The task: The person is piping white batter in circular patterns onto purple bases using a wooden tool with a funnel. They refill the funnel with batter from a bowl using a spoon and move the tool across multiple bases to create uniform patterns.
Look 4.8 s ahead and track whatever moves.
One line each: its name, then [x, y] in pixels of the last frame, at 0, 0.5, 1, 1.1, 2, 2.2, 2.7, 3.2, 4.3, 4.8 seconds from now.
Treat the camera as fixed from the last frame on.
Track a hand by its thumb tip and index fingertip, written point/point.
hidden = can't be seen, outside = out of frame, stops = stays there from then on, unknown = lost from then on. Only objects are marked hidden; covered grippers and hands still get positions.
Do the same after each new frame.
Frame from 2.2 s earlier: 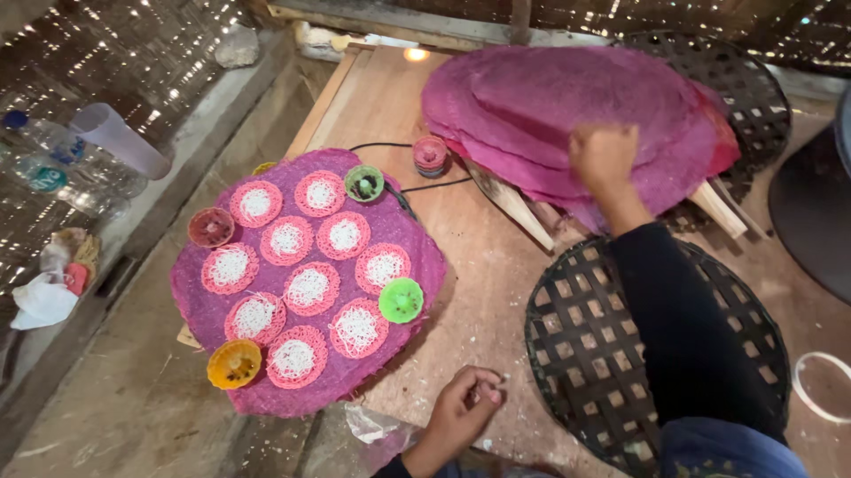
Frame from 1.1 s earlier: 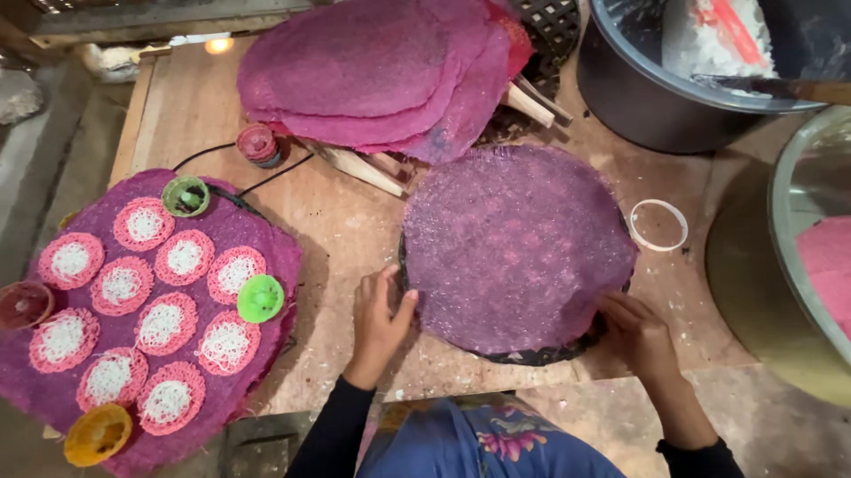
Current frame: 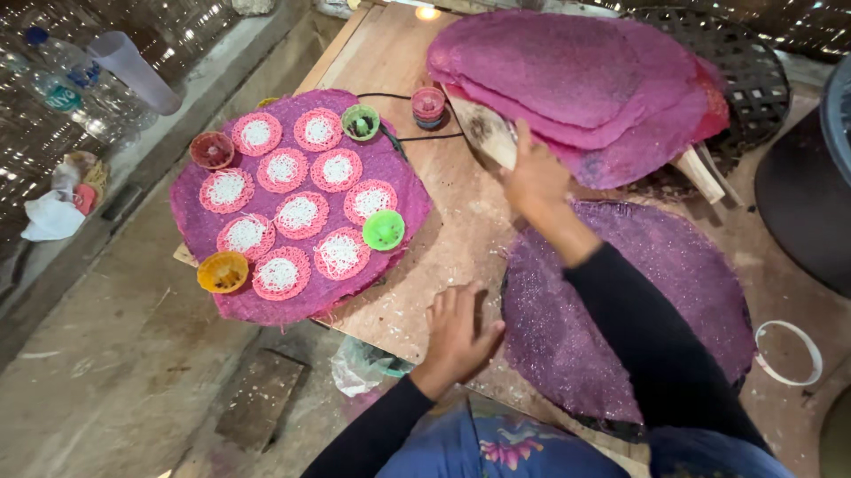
white plastic ring: [789, 353] [789, 353] [782, 356] [793, 359] [591, 337] [553, 333] stops
wooden handle with white plunger: [485, 133] [548, 275] [479, 281] [472, 284] [575, 353] [674, 343] [782, 377] [683, 259] [626, 221] [618, 236]
wooden press with brass tube: [546, 241] [542, 303] [548, 305] [549, 305] [563, 310] [650, 334] [631, 335] [598, 351] [814, 290] [841, 272]
left hand: [501, 324]/[479, 282] [546, 313]/[520, 255] [531, 287]/[535, 280] [520, 286]/[525, 279] [629, 366]/[629, 341] [653, 326]/[657, 301] [579, 358]/[589, 332] [638, 396]/[665, 356] [737, 268]/[758, 251] [751, 276]/[763, 246]
right hand: [502, 172]/[526, 119] [640, 374]/[633, 321] [770, 381]/[776, 371] [778, 374]/[781, 371] [716, 331]/[704, 327] [849, 188]/[791, 172] [771, 372]/[846, 342] outside/[808, 211] outside outside

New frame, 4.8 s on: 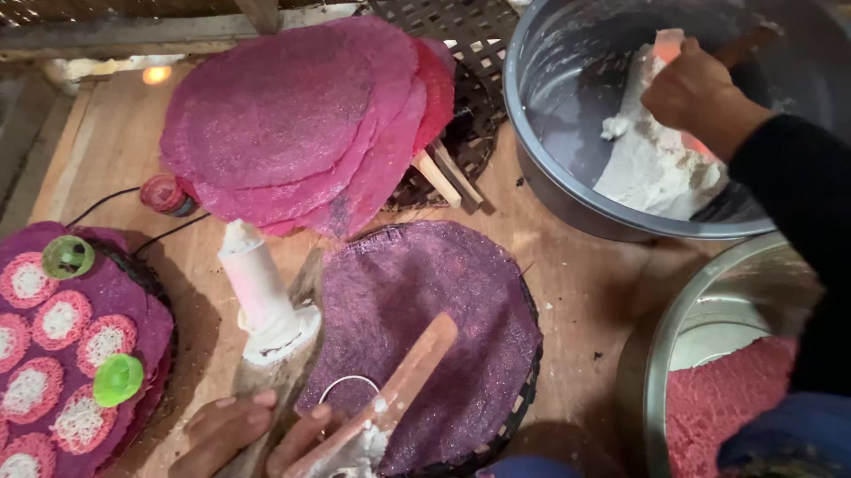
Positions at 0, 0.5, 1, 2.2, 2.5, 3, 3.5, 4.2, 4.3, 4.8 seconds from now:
wooden handle with white plunger: [282, 365] [301, 361] [309, 384] [228, 401] [292, 367] [221, 392] [164, 402] outside outside outside
wooden press with brass tube: [348, 454] [352, 458] [363, 459] [311, 443] [350, 427] [283, 421] [239, 435] outside outside [287, 477]
wooden-handled batter knife: [691, 80] [705, 162] [637, 180] [763, 230] outside outside outside [529, 441] stops
left hand: [357, 412]/[317, 410] [368, 406]/[341, 401] [364, 393]/[332, 387] [320, 422]/[268, 401] [362, 405]/[323, 390] [277, 403]/[256, 384] [270, 453]/[233, 428] outside outside outside/[302, 475]
right hand: [672, 105]/[678, 107] [654, 193]/[645, 186] [582, 174]/[589, 168] [802, 229]/[785, 207] outside/[548, 447] outside outside [364, 381]/[363, 342] [341, 477]/outside outside

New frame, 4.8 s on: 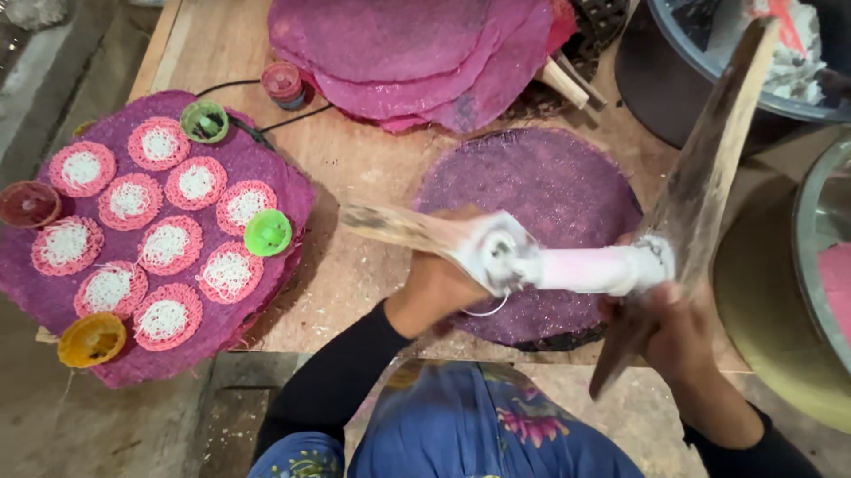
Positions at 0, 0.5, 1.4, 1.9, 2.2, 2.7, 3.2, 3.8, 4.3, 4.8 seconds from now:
white plastic ring: [480, 288] [480, 288] [480, 288] [480, 288] [480, 288] [480, 288] [480, 288] [480, 288] [480, 288] [487, 306]
wooden handle with white plunger: [685, 232] [580, 290] [515, 256] [510, 277] [510, 282] [529, 285] [496, 288] [524, 261] [493, 260] [490, 253]
wooden press with brass tube: [492, 252] [513, 316] [487, 293] [483, 297] [485, 306] [505, 307] [475, 311] [479, 278] [442, 279] [443, 278]
left hand: [519, 276]/[511, 247] [537, 352]/[535, 308] [343, 192]/[401, 187] [355, 194]/[386, 219] [358, 206]/[389, 228] [388, 207]/[408, 233] [364, 218]/[384, 238] [515, 306]/[508, 244] [503, 292]/[483, 243] [496, 286]/[478, 245]
right hand: [675, 282]/[629, 251] [561, 376]/[607, 267] [608, 302]/[585, 336] [583, 316]/[584, 327] [582, 319]/[584, 345] [597, 329]/[634, 344] [557, 325]/[593, 343] [588, 315]/[580, 320] [508, 342]/[513, 316] [496, 345]/[496, 299]

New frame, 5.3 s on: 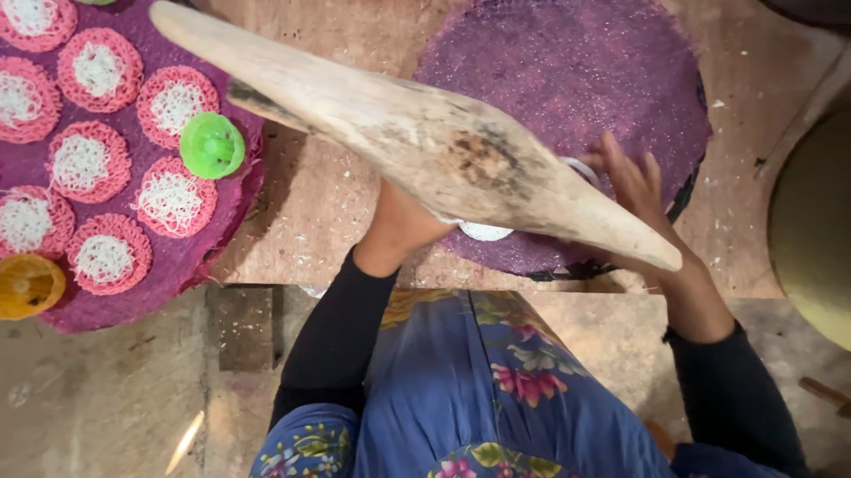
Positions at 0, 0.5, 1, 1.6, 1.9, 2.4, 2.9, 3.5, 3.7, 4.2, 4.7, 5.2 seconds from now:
purple mesh cloth: [561, 126] [561, 126] [555, 129] [539, 127] [552, 129] stops
black woven tray: [564, 135] [564, 135] [559, 136] [542, 142] [550, 144] stops
white plastic ring: [566, 186] [483, 198] stops
wooden handle with white plunger: [465, 157] [620, 164] outside [681, 137] [585, 166] [517, 161] [514, 172] [537, 164] [563, 176] [601, 154] [478, 125] [360, 147]
wooden press with brass tube: [425, 197] [567, 190] [807, 191] [625, 154] [529, 184] [487, 189] [491, 202] [505, 188] [526, 197] [556, 163] [438, 156] [352, 199]
left hand: [490, 198]/[461, 131] [578, 207]/[565, 167] [568, 286]/[583, 267] [447, 242]/[468, 219] [361, 67]/[387, 6] [298, 42]/[359, 79] [313, 66]/[361, 107] [313, 40]/[386, 76] [483, 110]/[498, 118] [480, 185]/[495, 167] [511, 155]/[489, 91] [417, 171]/[357, 123]
right hand: [565, 241]/[601, 145] [623, 283]/[603, 236] [747, 278]/[727, 250] [636, 250]/[635, 242] [623, 263]/[600, 241] [577, 200]/[596, 236] [569, 216]/[614, 249] [586, 222]/[603, 190] [589, 228]/[595, 196] [612, 206]/[610, 178] [609, 176]/[547, 179] [509, 208]/[518, 170]

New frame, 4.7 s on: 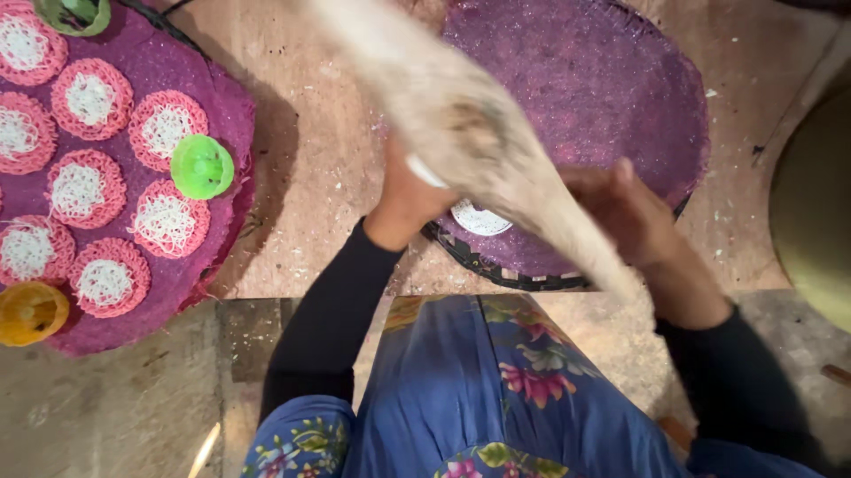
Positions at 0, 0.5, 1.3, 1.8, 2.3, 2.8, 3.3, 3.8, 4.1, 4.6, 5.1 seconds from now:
wooden handle with white plunger: [465, 133] [354, 163] [373, 162] [511, 236] [757, 195] outside outside outside outside outside outside
wooden press with brass tube: [428, 166] [350, 214] [370, 209] [462, 193] [525, 216] [532, 121] [677, 12] [695, 45] [736, 46] outside [654, 34]
wooden-handled batter knife: hidden hidden hidden hidden hidden outside outside outside outside outside [787, 94]
left hand: [500, 159]/[473, 98] [410, 182]/[349, 140] [419, 174]/[344, 133] [531, 246]/[527, 203] [483, 217]/[477, 186] [572, 169]/[616, 89] outside [658, 16]/outside outside outside outside
right hand: [601, 172]/[542, 180] [508, 211]/[514, 172] [523, 222]/[527, 191] [782, 61]/[703, 104] [652, 192]/[731, 87] outside outside outside outside outside [789, 169]/[805, 63]

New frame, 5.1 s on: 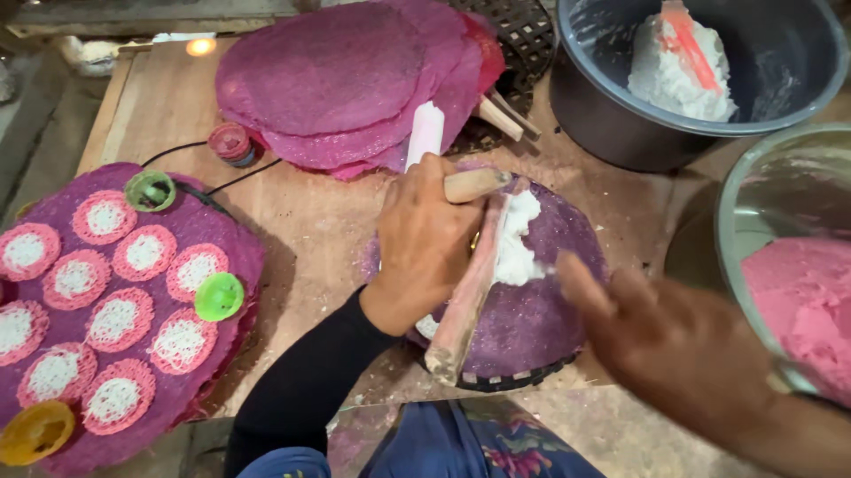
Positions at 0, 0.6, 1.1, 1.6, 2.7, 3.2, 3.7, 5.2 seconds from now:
wooden handle with white plunger: [445, 189] [411, 198] [366, 174] [438, 232] [576, 302] [536, 285] [504, 272] [536, 278]
wooden press with brass tube: [495, 246] [451, 238] [434, 195] [302, 226] [475, 347] [478, 312] [477, 308] [475, 301]
wooden-handled batter knife: [565, 272] [612, 287] [571, 339] [709, 105] hidden hidden hidden hidden
left hand: [493, 212]/[490, 195] [490, 231]/[450, 213] [407, 156]/[411, 156] [359, 200]/[373, 168] [502, 380]/[495, 337] [470, 349]/[466, 305] [339, 221]/[384, 236] [476, 329]/[465, 298]
right hand: [590, 312]/[570, 257] [626, 311]/[627, 286] [598, 344]/[588, 321] [661, 49]/[680, 32] [558, 404]/[592, 293] [591, 341]/[545, 361] [589, 304]/[571, 324] [601, 310]/[557, 342]

